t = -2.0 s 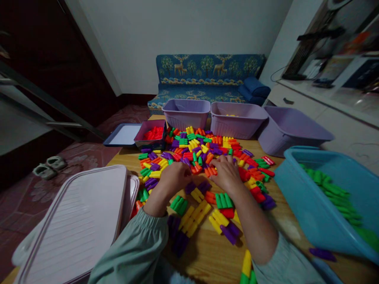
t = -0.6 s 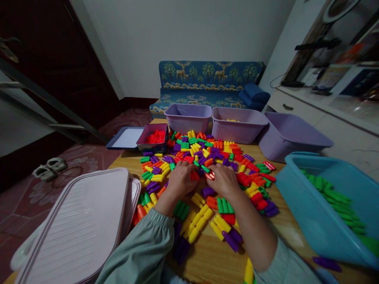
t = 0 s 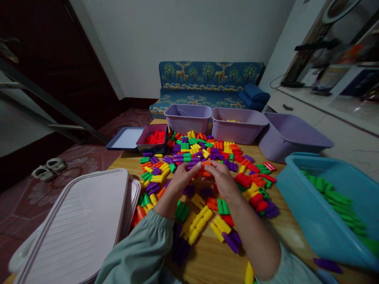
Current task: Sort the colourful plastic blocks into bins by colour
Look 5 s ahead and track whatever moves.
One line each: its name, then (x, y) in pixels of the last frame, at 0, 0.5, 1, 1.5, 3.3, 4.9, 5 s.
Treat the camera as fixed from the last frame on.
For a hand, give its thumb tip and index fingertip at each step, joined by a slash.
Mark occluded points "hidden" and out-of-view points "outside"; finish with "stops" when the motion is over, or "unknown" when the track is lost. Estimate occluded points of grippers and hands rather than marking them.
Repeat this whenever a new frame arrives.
handful of orange blocks: (204, 169) (214, 168) (187, 168) (190, 167) (204, 167) hidden hidden
left hand: (202, 163)/(200, 168) (196, 163)/(189, 171) (181, 151)/(195, 155) (176, 152)/(194, 155) (194, 160)/(205, 152) (201, 174)/(202, 168) (205, 179)/(206, 172)
right hand: (204, 166)/(203, 166) (214, 164)/(214, 164) (216, 167)/(212, 161) (211, 178)/(207, 173) (202, 166)/(206, 154) unknown

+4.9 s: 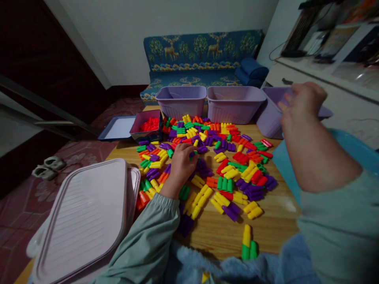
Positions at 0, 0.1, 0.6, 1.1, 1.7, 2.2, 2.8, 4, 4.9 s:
ribbed pale pink lid: (84, 217) (84, 217) (84, 217) (84, 217) (84, 217) (135, 194) (111, 193) (118, 209) (115, 210)
pink plastic lid: (133, 185) (133, 185) (133, 185) (133, 185) (133, 185) (133, 185) (133, 185) (116, 262) (114, 261)
left hand: (198, 156)/(200, 151) (203, 161)/(204, 154) (203, 178)/(207, 161) (194, 162)/(196, 154) (166, 135)/(163, 130) (153, 129)/(153, 125) (170, 163)/(175, 161) (141, 176)/(160, 180) (140, 175)/(155, 181)

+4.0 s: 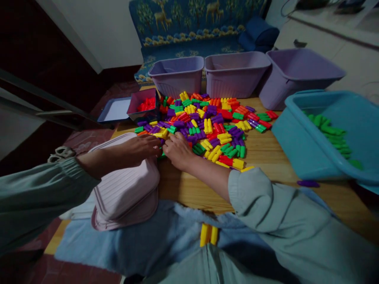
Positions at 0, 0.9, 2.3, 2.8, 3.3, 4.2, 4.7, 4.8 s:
ribbed pale pink lid: (126, 180) (123, 181) (100, 189) (101, 188) (124, 184) (123, 190) (114, 172) (114, 172)
pink plastic lid: (130, 217) (128, 216) (112, 219) (112, 216) (132, 218) stops
left hand: (142, 152)/(161, 155) (141, 151)/(157, 156) (124, 148)/(131, 154) (126, 148)/(133, 153) (144, 143)/(154, 145) (162, 140)/(154, 124) (182, 160)/(189, 139) (175, 171)/(183, 145)
right hand: (167, 149)/(167, 150) (184, 169)/(180, 171) (146, 152)/(144, 149) (132, 161)/(128, 156) (184, 148)/(180, 142) (217, 153)/(212, 143) (236, 171)/(231, 159) (245, 190)/(239, 170)

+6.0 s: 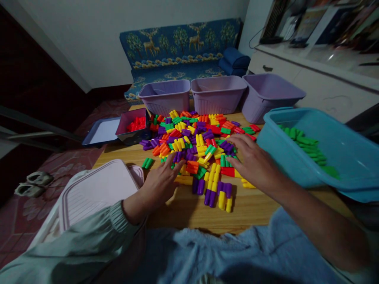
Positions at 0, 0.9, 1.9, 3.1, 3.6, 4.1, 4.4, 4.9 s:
handful of purple blocks: hidden hidden (200, 184) (189, 137) (185, 138) (180, 137) (183, 139) (184, 135)
yellow block: hidden hidden (217, 183) (197, 128) (222, 120) hidden hidden hidden
left hand: (176, 179)/(184, 161) (209, 182)/(218, 177) (193, 194)/(195, 180) (198, 135)/(193, 132) (191, 138)/(190, 134) (183, 129)/(181, 127) (182, 129)/(185, 127) (192, 132)/(190, 129)
right hand: (232, 157)/(226, 143) (291, 189)/(278, 191) (225, 187)/(213, 177) (202, 124)/(199, 129) (221, 115)/(221, 121) (206, 134)/(204, 123) (209, 142)/(204, 134) (193, 138)/(185, 132)

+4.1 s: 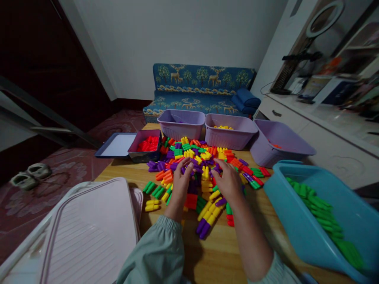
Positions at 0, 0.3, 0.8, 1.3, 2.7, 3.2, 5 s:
left hand: (192, 163)/(190, 159) (192, 163)/(194, 160) (201, 168)/(198, 163) (191, 164)/(189, 161) (186, 165)/(188, 159) (194, 166)/(190, 163) (180, 97)/(185, 97)
right hand: (213, 171)/(213, 159) (215, 178)/(211, 169) (200, 174)/(194, 166) (199, 169)/(198, 159) (201, 164)/(199, 161) (206, 162)/(202, 164) (202, 166)/(200, 167)

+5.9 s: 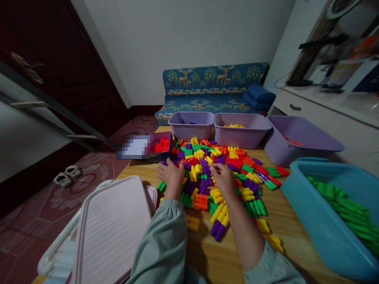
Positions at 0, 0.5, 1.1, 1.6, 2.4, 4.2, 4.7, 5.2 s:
handful of red blocks: hidden hidden (199, 160) (190, 163) (199, 166) (186, 147) hidden hidden
left hand: (181, 163)/(169, 160) (192, 165)/(193, 164) (198, 159)/(197, 157) (187, 159)/(188, 159) (183, 158)/(197, 156) (184, 144)/(179, 141) unknown
right hand: (211, 166)/(209, 168) (210, 167)/(208, 167) (211, 167)/(208, 168) (232, 165)/(235, 158) (214, 162)/(219, 167) (207, 167)/(205, 170) stops

